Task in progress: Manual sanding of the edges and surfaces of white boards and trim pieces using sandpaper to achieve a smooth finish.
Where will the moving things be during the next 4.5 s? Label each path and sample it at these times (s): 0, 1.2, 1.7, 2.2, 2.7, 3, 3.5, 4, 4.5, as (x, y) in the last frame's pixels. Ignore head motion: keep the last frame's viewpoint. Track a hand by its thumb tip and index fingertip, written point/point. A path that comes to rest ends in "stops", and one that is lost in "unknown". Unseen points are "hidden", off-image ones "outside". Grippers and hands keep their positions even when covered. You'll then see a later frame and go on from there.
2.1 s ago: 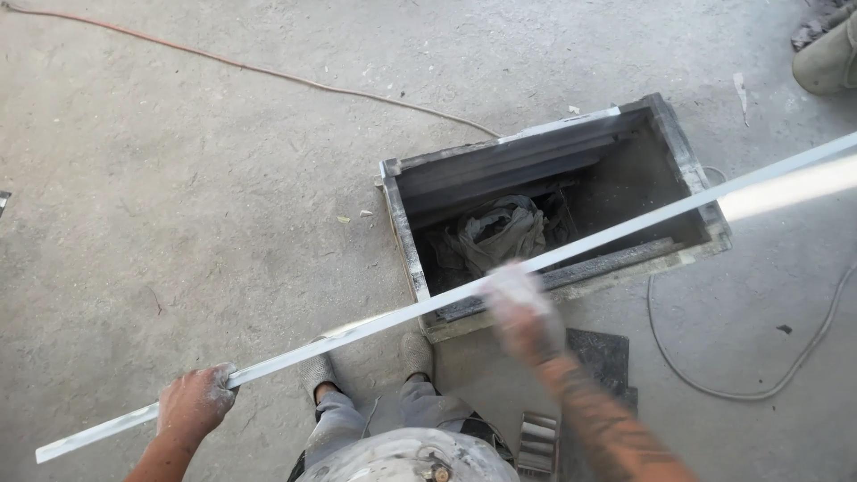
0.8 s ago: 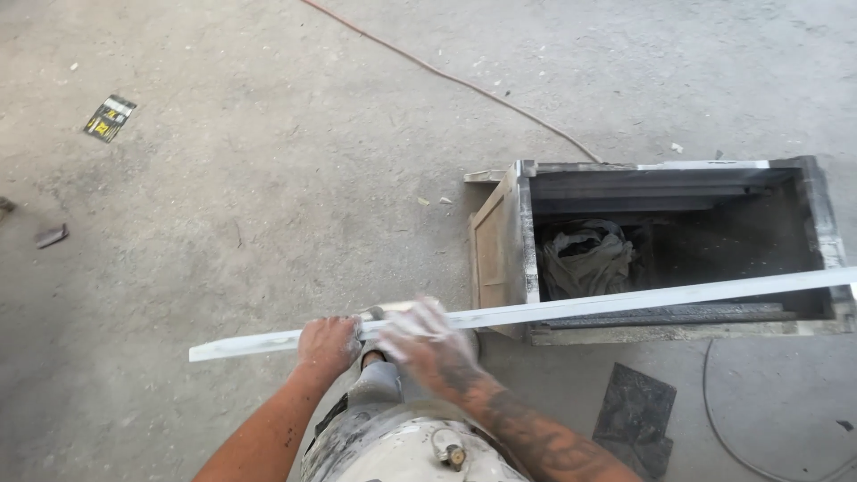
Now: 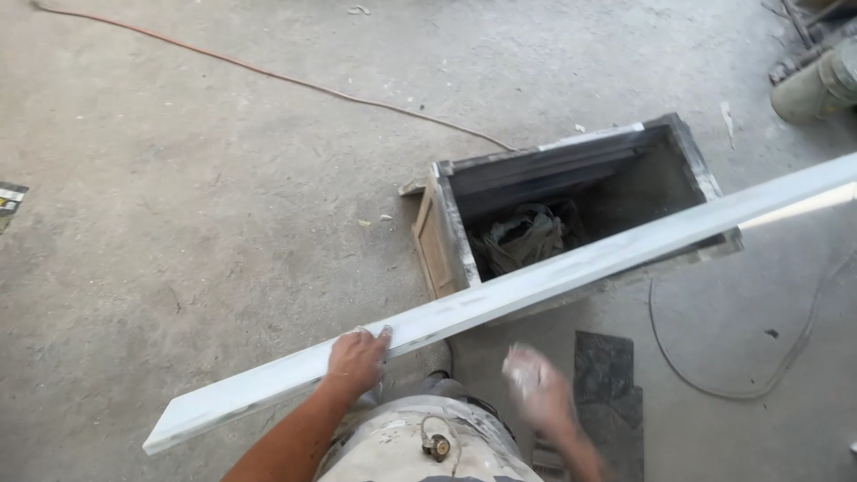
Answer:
long white trim board: (536, 283) (541, 277) (540, 276) (541, 274) (540, 274) (538, 273) (539, 272) (542, 272) (566, 259)
pink sandpaper piece: (520, 367) (515, 318) (516, 317) (521, 312) (522, 311) (526, 306) (522, 306) (505, 310) (567, 285)
left hand: (378, 357)/(386, 326) (376, 348)/(368, 347) (376, 348)/(369, 346) (374, 347)/(368, 344) (376, 345)/(367, 343) (376, 343)/(367, 343) (376, 343)/(366, 345) (375, 338)/(368, 343) (360, 340)/(359, 342)
right hand: (517, 372)/(514, 354) (514, 291)/(521, 295) (511, 294)/(516, 297) (515, 289)/(519, 293) (516, 288)/(520, 292) (521, 285)/(524, 289) (516, 286)/(521, 290) (505, 289)/(509, 293) (583, 250)/(574, 265)

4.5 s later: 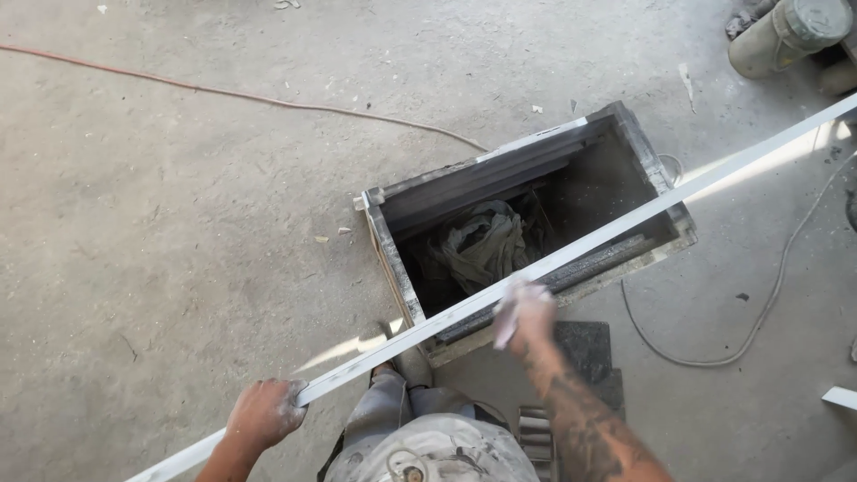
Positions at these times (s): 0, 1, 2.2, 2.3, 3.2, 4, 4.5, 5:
long white trim board: (509, 285) (565, 262) (530, 280) (530, 278) (535, 280) (520, 289) stops
pink sandpaper piece: (506, 321) (584, 297) (527, 322) (567, 298) (652, 262) (563, 313) (559, 323) (557, 322)
left hand: (293, 409)/(292, 412) (457, 331)/(455, 334) (461, 324)/(451, 327) (461, 324)/(451, 328) (464, 326)/(455, 331) stops
right hand: (519, 282)/(512, 298) (577, 263)/(570, 267) (515, 281)/(519, 296) (557, 267)/(559, 278) (663, 232)/(668, 238) (554, 275)/(553, 280) stops

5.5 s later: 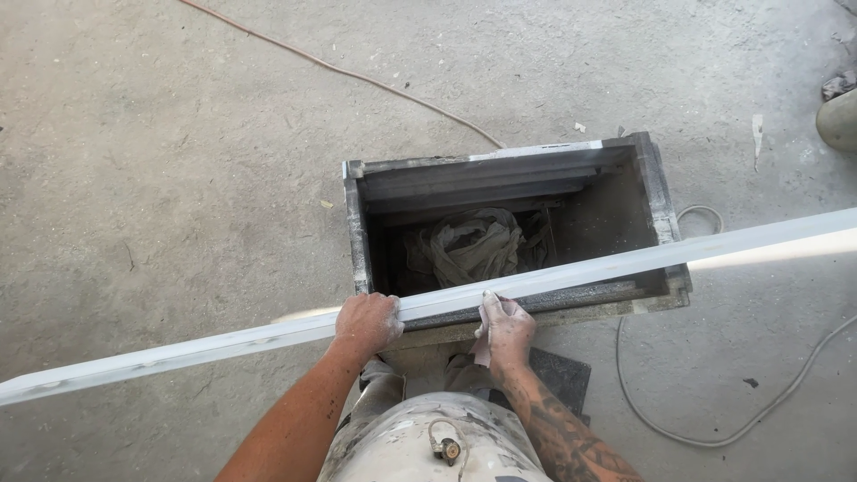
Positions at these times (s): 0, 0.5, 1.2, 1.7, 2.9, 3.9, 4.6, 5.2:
pink sandpaper piece: (483, 337) (484, 336) (506, 331) (503, 333) (490, 340) (492, 333) (510, 330) (498, 335)
right hand: (493, 291)/(492, 300) (498, 287)/(496, 297) (513, 286)/(514, 291) (512, 291)/(514, 296) (498, 295)/(503, 301) (507, 287)/(506, 293) (517, 290)/(518, 297) (505, 292)/(506, 305)

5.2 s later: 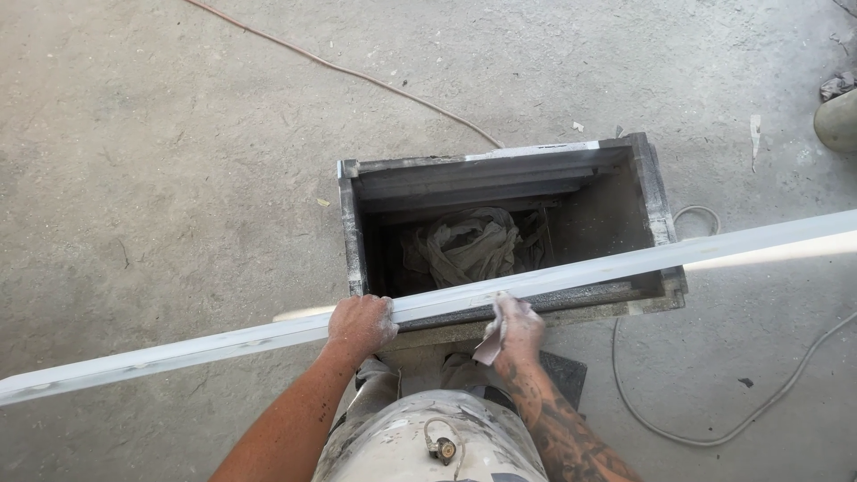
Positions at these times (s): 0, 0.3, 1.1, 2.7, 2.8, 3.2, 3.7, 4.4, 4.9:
long white trim board: (462, 297) (460, 297) (463, 297) hidden hidden hidden (662, 252) (611, 255) (581, 266)
pink sandpaper piece: (491, 337) (491, 340) (487, 340) hidden hidden hidden (538, 304) (744, 258) (611, 308)
left hand: (387, 323)/(380, 321) (387, 324)/(380, 322) (387, 321)/(381, 323) (362, 201)/(350, 188) unknown
right hand: (498, 295)/(500, 307) (501, 295)/(502, 305) (494, 297)/(497, 304) (424, 181)/(419, 187) unknown

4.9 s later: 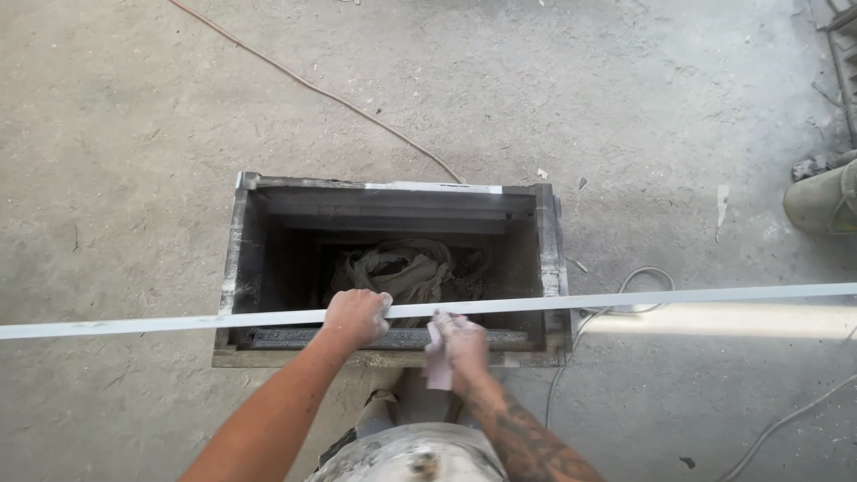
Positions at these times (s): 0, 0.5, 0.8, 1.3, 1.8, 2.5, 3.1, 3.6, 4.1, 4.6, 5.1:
long white trim board: (442, 309) (401, 298) (424, 298) (411, 303) (400, 309) (396, 309) (396, 311) (391, 310) stops
pink sandpaper piece: (439, 356) (533, 340) (559, 298) (391, 313) (418, 317) (509, 316) (492, 318) (444, 320) (438, 319) (489, 312) (497, 313)
left hand: (383, 319)/(379, 315) (338, 308)/(335, 309) (338, 307)/(337, 312) (338, 313)/(333, 314) (338, 318)/(332, 319) (337, 318)/(333, 319) stops
right hand: (431, 312)/(432, 321) (528, 337)/(528, 324) (536, 305)/(544, 290) (370, 326)/(369, 312) (397, 323)/(397, 310) (483, 318)/(481, 301) (471, 326)/(470, 305) (425, 330)/(421, 306) (420, 324)/(420, 310) (470, 318)/(466, 306) (477, 319)/(477, 306)

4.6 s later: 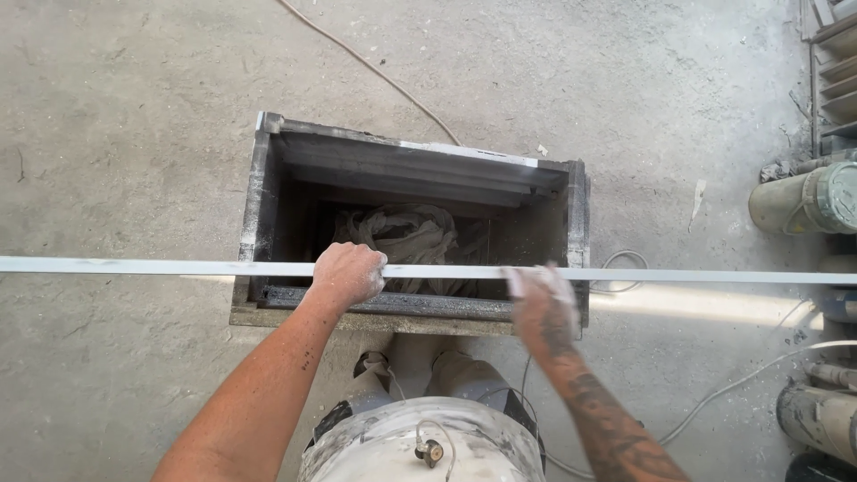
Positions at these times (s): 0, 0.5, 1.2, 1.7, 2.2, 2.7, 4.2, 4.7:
long white trim board: (428, 270) (430, 272) (452, 272) (504, 278) (515, 276) (517, 274) (497, 275) (486, 279)
pink sandpaper piece: (538, 285) (543, 286) (551, 289) (591, 289) (615, 284) (611, 286) (563, 287) (711, 278)
right hand: (518, 289)/(513, 277) (523, 290)/(522, 278) (529, 293)/(524, 278) (567, 287)/(569, 271) (591, 286)/(586, 273) (585, 285)/(583, 274) (541, 290)/(532, 279) (687, 269)/(688, 263)

